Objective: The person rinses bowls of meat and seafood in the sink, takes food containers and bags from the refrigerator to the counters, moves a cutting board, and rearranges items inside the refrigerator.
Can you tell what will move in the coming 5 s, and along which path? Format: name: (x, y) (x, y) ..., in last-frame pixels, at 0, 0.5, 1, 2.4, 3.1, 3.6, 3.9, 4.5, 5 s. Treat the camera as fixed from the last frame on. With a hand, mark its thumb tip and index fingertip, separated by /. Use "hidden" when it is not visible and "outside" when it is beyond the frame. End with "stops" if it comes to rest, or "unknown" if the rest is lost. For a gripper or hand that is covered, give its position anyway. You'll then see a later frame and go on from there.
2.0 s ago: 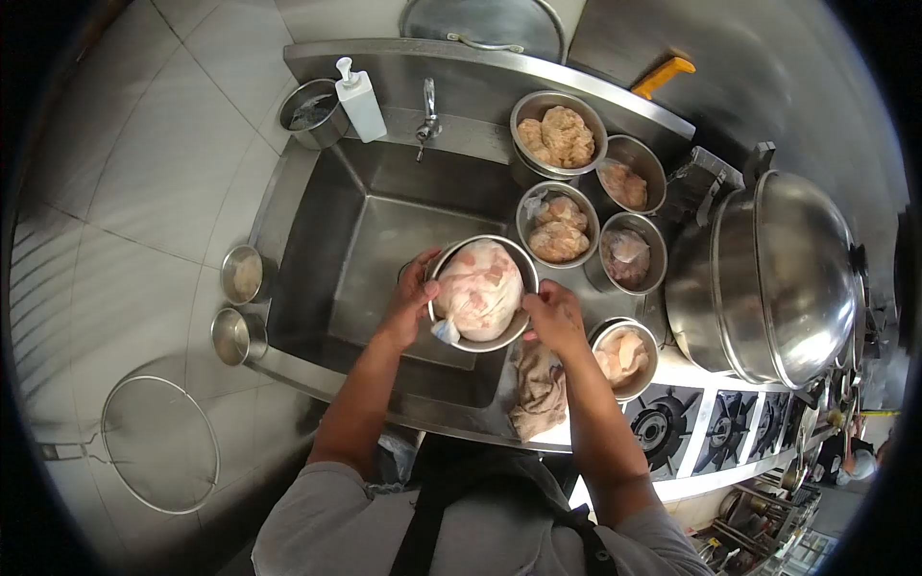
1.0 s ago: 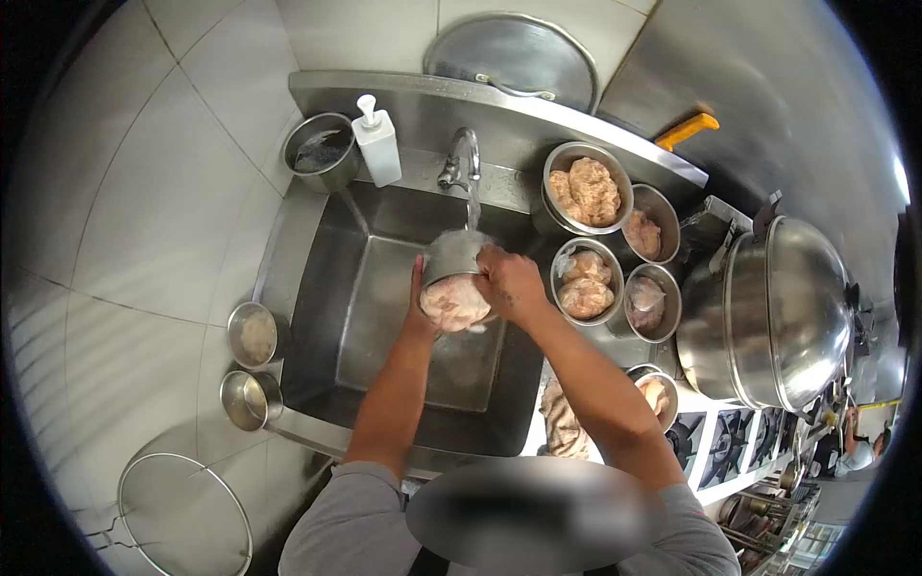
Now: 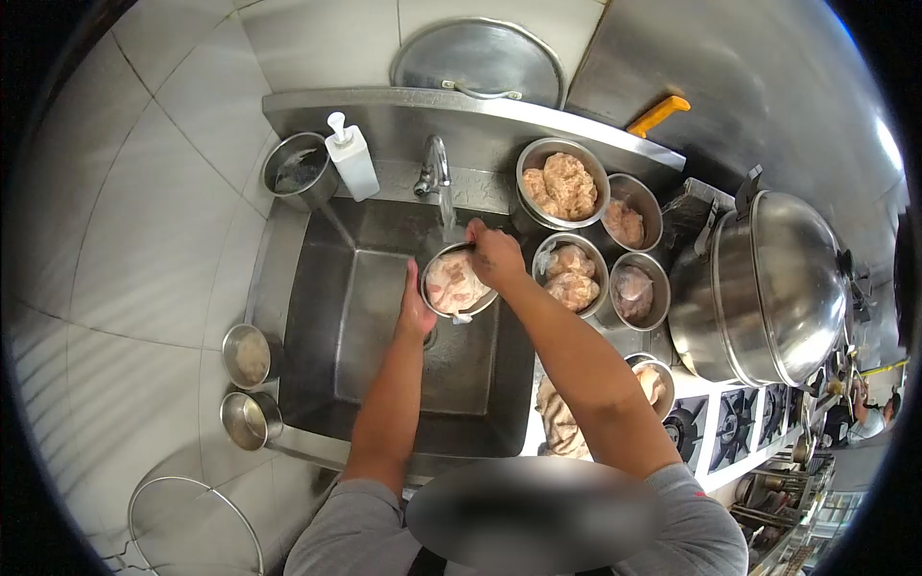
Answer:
steel bowl of bagged fatty pork: (458, 281) (449, 278) (442, 277) (467, 302) (544, 373) (635, 375) stops
small steel bowl of pale fillets: (653, 384) (653, 384) (653, 384) (653, 384) (659, 418) (709, 459) (699, 460) (531, 407) (414, 408)
steel bowl of shrimp: (638, 360) (638, 360) (638, 360) (638, 360) (660, 391) (698, 425) (691, 415) (547, 353) (457, 322)
left hand: (413, 262)/(440, 257) (435, 309)/(431, 279) (431, 313)/(435, 285) (458, 334)/(451, 313) (506, 402)/(501, 361) (610, 393)/(603, 357) (613, 376)/(604, 356) (484, 371)/(478, 372) (387, 417)/(393, 418)
right hand: (478, 252)/(474, 237) (468, 240)/(460, 230) (478, 258)/(478, 247) (645, 427)/(631, 425) (661, 436)/(654, 439) (703, 467)/(699, 459) (697, 466)/(694, 462) (564, 397)/(559, 408) (496, 334)/(493, 340)

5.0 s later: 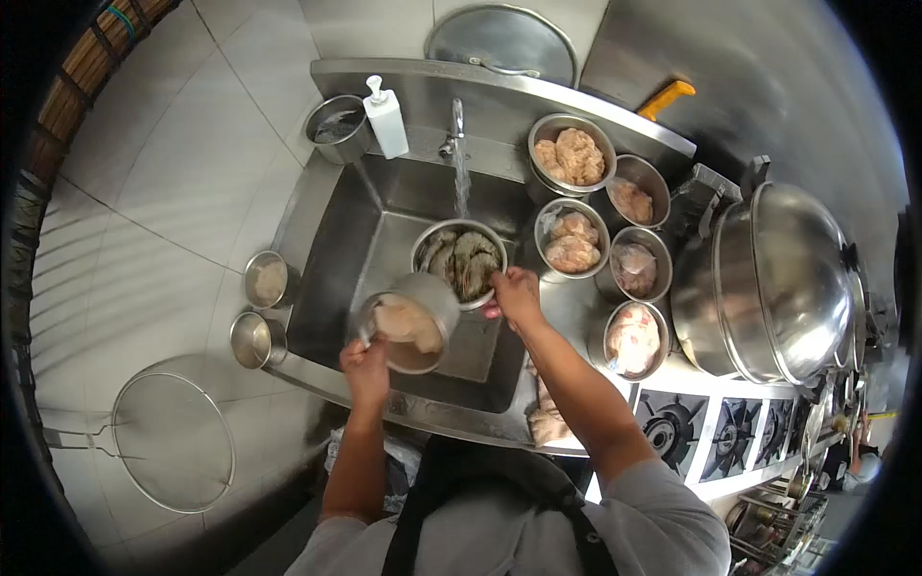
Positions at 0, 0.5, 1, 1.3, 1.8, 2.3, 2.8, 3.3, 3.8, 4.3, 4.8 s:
small steel bowl of pale fillets: (405, 325) (360, 288) (437, 208) (447, 200) (463, 212) (469, 218) (499, 171) (501, 148) stops
steel bowl of shrimp: (460, 262) (460, 203) (480, 294) (489, 331) (517, 349) (530, 353) (530, 353) (514, 306) (457, 227) (446, 229) (456, 242)
left hand: (380, 338)/(387, 340) (345, 307)/(341, 298) (422, 222)/(428, 207) (437, 216)/(444, 199) (449, 222)/(453, 219) (462, 227)/(457, 230) (492, 182)/(480, 183) (476, 249)/(497, 261) (439, 248)/(461, 243) (446, 252)/(469, 241) (443, 266)/(443, 254)
right hand: (494, 276)/(491, 283) (482, 218)/(483, 228) (504, 313)/(501, 319) (517, 352)/(513, 357) (552, 375)/(549, 384) (560, 376)/(556, 385) (562, 376)/(559, 388) (550, 328)/(549, 341) (530, 386)/(545, 363) (537, 388)/(549, 366) (538, 389)/(549, 366)

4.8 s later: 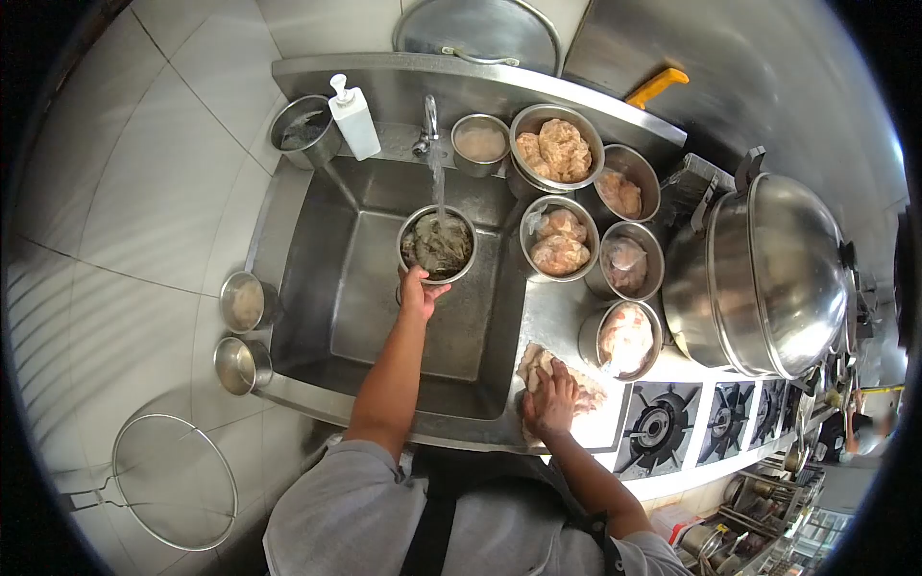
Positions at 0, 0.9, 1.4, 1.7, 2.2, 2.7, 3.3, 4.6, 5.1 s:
steel bowl of shrimp: (436, 245) (456, 252) (466, 260) (490, 287) (539, 320) (572, 320) stops
chrome faucet with handle: (426, 134) (426, 134) (426, 134) (426, 134) (426, 134) (426, 134) (422, 135) (542, 282) hidden
left hand: (424, 271)/(423, 257) (437, 273)/(425, 251) (441, 279)/(428, 256) (453, 300)/(455, 282) (504, 326)/(502, 309) (476, 271)/(486, 278) (425, 174)/(416, 139) (549, 526)/(545, 518) outside
right hand: (531, 395)/(541, 371) (556, 412)/(567, 391) (599, 426)/(610, 416) (602, 422)/(614, 410) (601, 420)/(613, 408) (599, 417)/(610, 407) (603, 418)/(612, 407) (599, 405)/(609, 390) outside

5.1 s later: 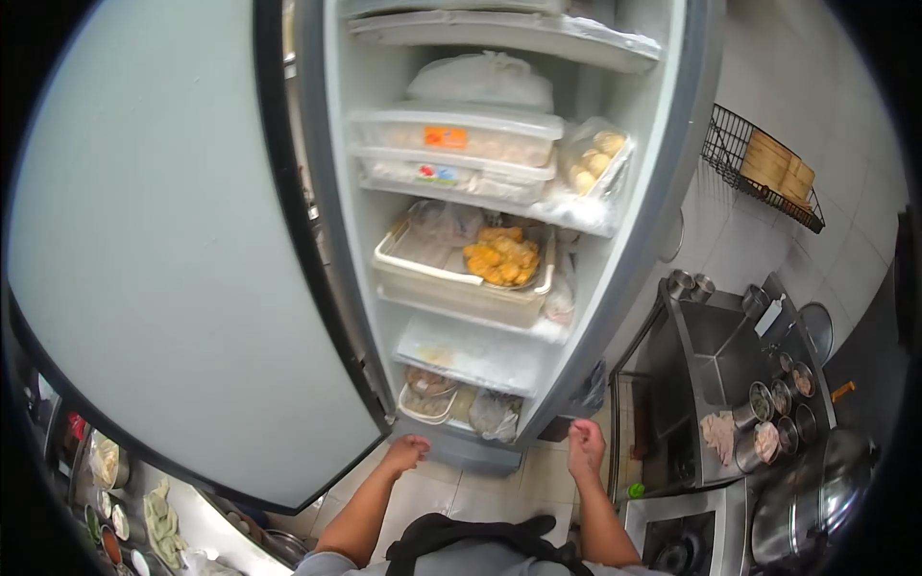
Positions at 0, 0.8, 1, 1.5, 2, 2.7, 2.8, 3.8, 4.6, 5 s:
small steel bowl of chopped red meat: hidden hidden hidden hidden hidden hidden hidden (447, 453) (375, 529) (376, 517)
left hand: (427, 449)/(428, 448) (341, 491)/(341, 489) (323, 478)/(315, 477) (369, 512)/(370, 512) (369, 531)/(368, 532) (389, 524)/(388, 525) (395, 513)/(395, 514) (427, 447)/(436, 440) (342, 525)/(367, 517) (349, 517)/(367, 507)
right hand: (573, 431)/(577, 426) (477, 402)/(477, 400) (490, 390)/(492, 389) (462, 396)/(464, 394) (514, 395)/(511, 397) (514, 384)/(510, 383) (512, 384)/(509, 383) (462, 460)/(470, 456) (444, 391)/(442, 392) (449, 401)/(444, 402)

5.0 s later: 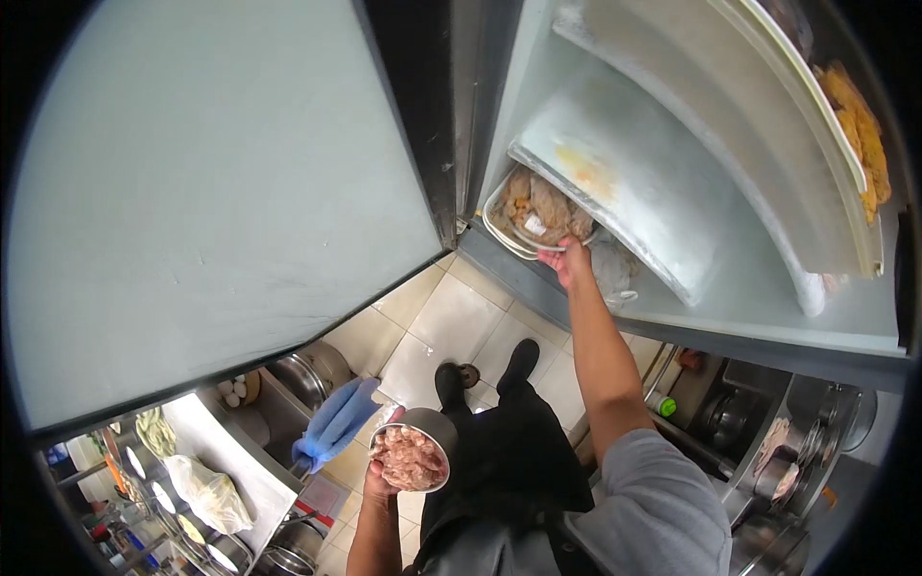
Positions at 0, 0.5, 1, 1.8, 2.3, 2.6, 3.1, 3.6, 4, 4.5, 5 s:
small steel bowl of chopped red meat: (412, 452) (418, 442) (596, 535) (839, 427) (839, 363) (833, 368) (831, 387) (833, 367) (832, 363) (822, 371) (820, 379)
round steel dish of bagged marinated meat: (545, 209) (572, 379) (689, 520) (747, 520) (767, 490) (755, 488) stops
left hand: (371, 467)/(399, 413) (371, 444)/(407, 415) (601, 554)/(627, 502) (862, 426)/(849, 427) (853, 356)/(847, 353) (845, 361)/(839, 358) (844, 373)/(837, 377) (841, 354)/(838, 367) (841, 349)/(834, 361) (833, 369)/(825, 359) (829, 377)/(820, 368)
right hand: (563, 238)/(552, 235) (576, 423)/(565, 407) (644, 551)/(648, 530) (713, 543)/(712, 530) (749, 516)/(745, 505) (742, 510)/(739, 504) (741, 505)/(739, 499) (733, 508)/(732, 499) (741, 507)/(738, 501) (746, 505)/(745, 499) (738, 507)/(738, 501)

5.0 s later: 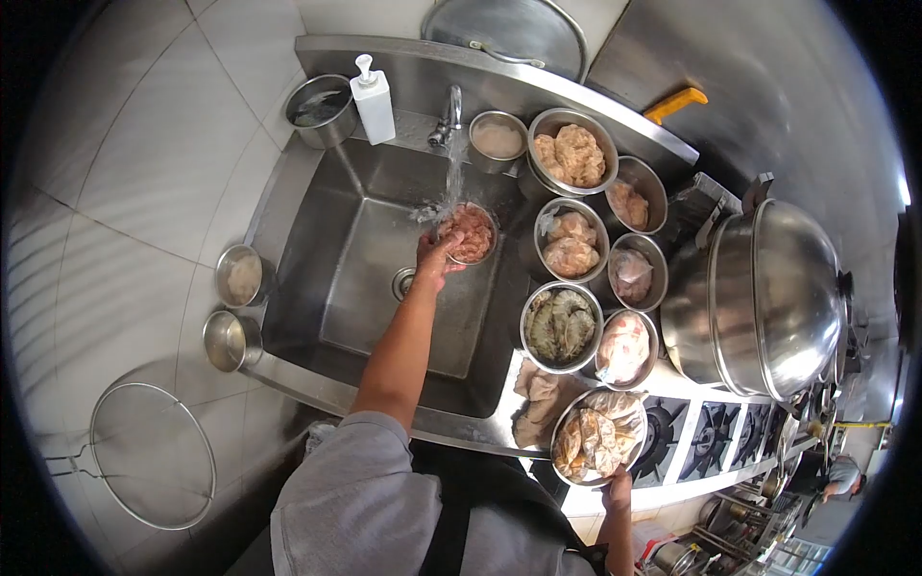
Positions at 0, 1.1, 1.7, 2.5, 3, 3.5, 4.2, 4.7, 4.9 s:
small steel bowl of chopped red meat: (465, 233) (273, 215) (262, 218) stops
round steel dish of bagged marinated meat: (599, 435) (600, 435) (600, 434) (596, 437) (592, 435) (600, 441) (624, 479) (586, 453) (598, 467)
left hand: (459, 234)/(447, 228) (263, 229)/(277, 223) (298, 222)/(301, 220) (434, 166)/(425, 169) (436, 222)/(436, 221) (571, 424)/(568, 416) (578, 485)/(584, 459) (508, 450)/(541, 433) (529, 470)/(545, 458)
right hand: (611, 465)/(606, 458) (613, 465)/(605, 461) (611, 469)/(606, 460) (608, 475)/(605, 460) (598, 482)/(594, 476) (610, 478)/(603, 459) (647, 503)/(634, 496) (634, 491)/(632, 468) (636, 499)/(631, 478)

